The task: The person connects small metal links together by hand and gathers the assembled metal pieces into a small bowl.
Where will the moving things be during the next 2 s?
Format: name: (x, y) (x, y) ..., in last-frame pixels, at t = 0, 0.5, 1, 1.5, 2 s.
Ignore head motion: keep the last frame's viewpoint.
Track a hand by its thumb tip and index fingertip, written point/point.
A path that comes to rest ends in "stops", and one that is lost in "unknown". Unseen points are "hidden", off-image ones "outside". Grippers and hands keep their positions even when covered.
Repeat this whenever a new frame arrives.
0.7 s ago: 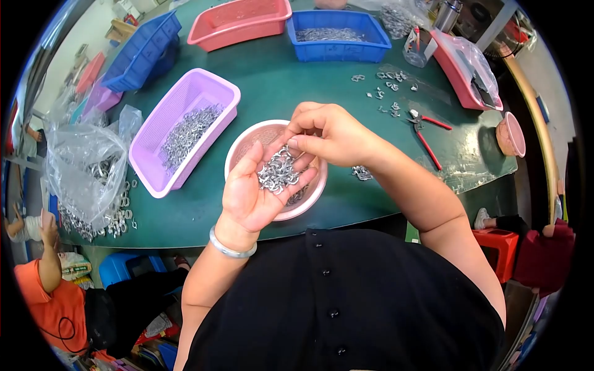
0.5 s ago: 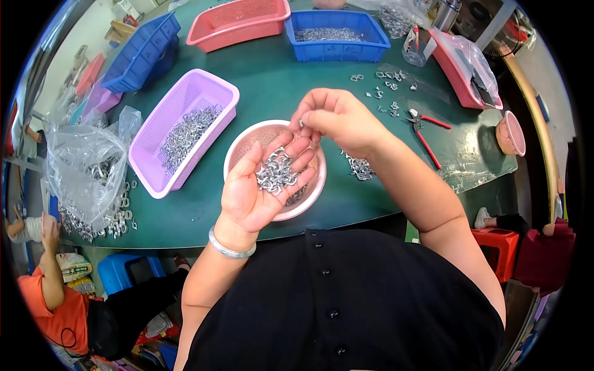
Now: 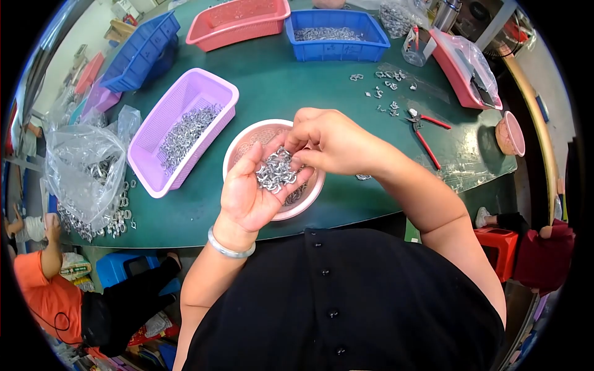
round pink plastic bowl: (274, 169) (274, 169) (274, 169) (276, 171) (268, 138)
left hand: (257, 141)/(290, 135) (257, 142)/(291, 137) (264, 145)/(284, 138) (269, 159)/(274, 135) (219, 150)/(236, 137)
right hand: (301, 153)/(295, 151) (300, 149)/(296, 148) (312, 127)/(306, 122) (301, 150)/(301, 143) (298, 123)/(290, 101)

